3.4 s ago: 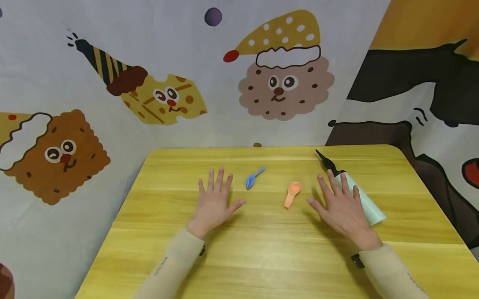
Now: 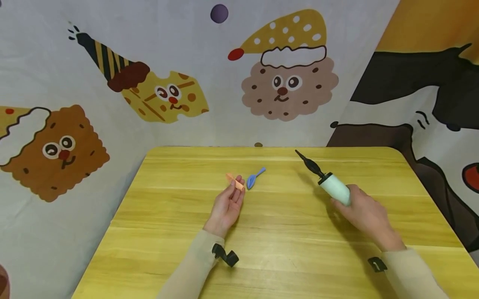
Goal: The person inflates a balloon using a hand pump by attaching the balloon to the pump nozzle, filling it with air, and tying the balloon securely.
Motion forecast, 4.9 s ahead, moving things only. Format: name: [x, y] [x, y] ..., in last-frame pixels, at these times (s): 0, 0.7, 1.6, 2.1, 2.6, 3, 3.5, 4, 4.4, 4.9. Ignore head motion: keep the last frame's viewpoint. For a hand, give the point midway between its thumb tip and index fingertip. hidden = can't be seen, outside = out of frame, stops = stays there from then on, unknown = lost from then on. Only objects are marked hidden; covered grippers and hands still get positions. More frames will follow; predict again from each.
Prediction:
orange balloon: [236, 182] [231, 178] [236, 179] [238, 178] [240, 177] [240, 177] [238, 175] [236, 176] [233, 173] [232, 172]
mint green hand pump with black nozzle: [337, 190] [306, 213] [297, 212] [295, 210] [293, 210] [289, 209] [282, 209] [277, 211] stops
left hand: [237, 179] [236, 177] [243, 179] [248, 180] [251, 181] [251, 179] [248, 176] [241, 174] stops
right hand: [342, 197] [310, 218] [300, 218] [297, 216] [296, 216] [293, 217] [285, 217] [280, 219] [276, 217] [275, 217]

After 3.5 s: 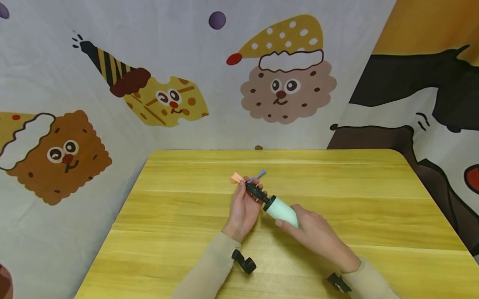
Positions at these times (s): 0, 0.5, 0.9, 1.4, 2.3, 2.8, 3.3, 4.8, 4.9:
orange balloon: [237, 178] [235, 178] [232, 175] [232, 174] [228, 175] [215, 176] [216, 172] [187, 155] [188, 158]
mint green hand pump with black nozzle: [281, 211] [276, 213] [272, 213] [272, 213] [269, 214] [258, 213] [259, 210] [260, 218] [260, 220]
left hand: [247, 179] [240, 177] [241, 178] [241, 175] [238, 177] [227, 178] [226, 172] [201, 164] [203, 165]
right hand: [284, 219] [279, 221] [275, 219] [274, 219] [271, 219] [264, 220] [267, 218] [269, 229] [268, 229]

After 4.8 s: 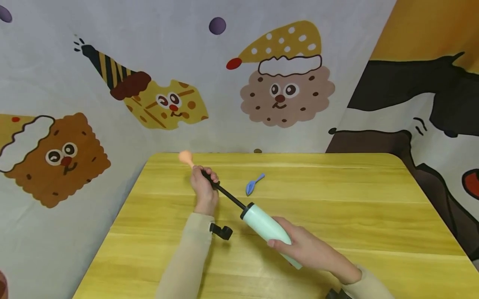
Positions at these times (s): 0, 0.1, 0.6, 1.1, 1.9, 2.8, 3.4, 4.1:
orange balloon: [186, 158] [187, 161] [203, 170] [214, 164] [188, 163] [177, 159] [204, 164] [185, 160]
mint green hand pump with black nozzle: [259, 221] [259, 223] [259, 219] [255, 216] [257, 225] [261, 228] [251, 215] [254, 228]
left hand: [200, 166] [202, 168] [210, 165] [226, 178] [205, 173] [197, 170] [223, 179] [199, 175]
right hand: [268, 232] [267, 233] [267, 228] [260, 223] [265, 232] [270, 237] [255, 221] [263, 236]

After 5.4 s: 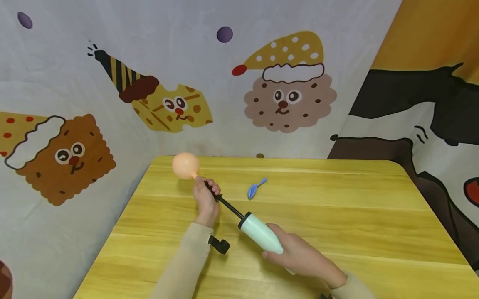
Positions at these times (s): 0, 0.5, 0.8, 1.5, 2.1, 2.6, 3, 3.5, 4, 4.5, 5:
orange balloon: [186, 166] [203, 164] [179, 162] [202, 166] [164, 166] [200, 165] [191, 164] [174, 168] [197, 170] [180, 163] [180, 163]
mint green hand pump with black nozzle: [256, 230] [246, 218] [254, 227] [249, 219] [256, 229] [252, 219] [250, 220] [256, 231] [247, 220] [254, 225] [259, 228]
left hand: [203, 178] [219, 180] [197, 175] [218, 183] [185, 175] [216, 182] [209, 180] [194, 180] [216, 187] [199, 178] [199, 179]
right hand: [263, 240] [252, 228] [263, 238] [253, 230] [265, 240] [256, 229] [257, 230] [265, 241] [252, 230] [262, 235] [267, 241]

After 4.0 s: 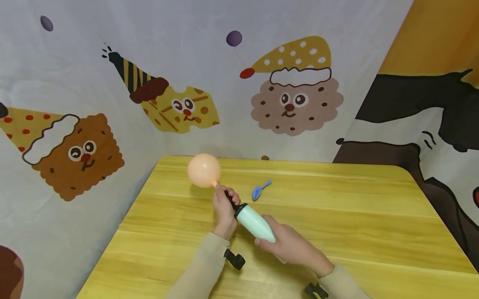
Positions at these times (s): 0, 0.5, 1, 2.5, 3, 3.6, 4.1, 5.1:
orange balloon: [204, 170] [187, 163] [187, 163] [189, 164] [201, 163] [175, 163] [194, 165] [179, 163]
mint green hand pump with black nozzle: [252, 221] [259, 226] [264, 229] [257, 230] [249, 219] [262, 235] [255, 229] [264, 236]
left hand: [222, 187] [205, 178] [205, 179] [208, 181] [221, 182] [197, 177] [213, 182] [200, 179]
right hand: [257, 230] [267, 236] [272, 242] [265, 242] [256, 231] [270, 247] [263, 242] [275, 249]

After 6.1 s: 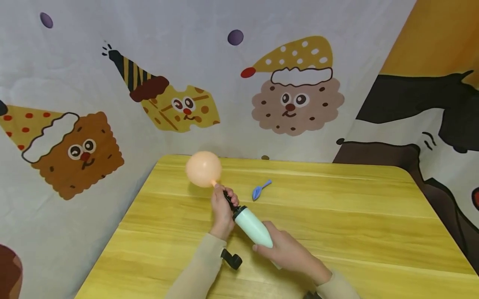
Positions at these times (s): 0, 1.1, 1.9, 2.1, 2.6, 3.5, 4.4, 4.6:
orange balloon: [204, 169] [202, 163] [199, 164] [184, 161] [182, 162] [192, 164] [183, 170] [195, 168]
mint green hand pump with black nozzle: [250, 225] [260, 230] [252, 223] [257, 229] [259, 232] [249, 221] [262, 224] [259, 219]
left hand: [224, 187] [219, 184] [217, 183] [204, 178] [202, 178] [212, 182] [211, 183] [220, 185]
right hand: [257, 236] [267, 242] [259, 235] [266, 240] [267, 244] [257, 232] [275, 237] [271, 233]

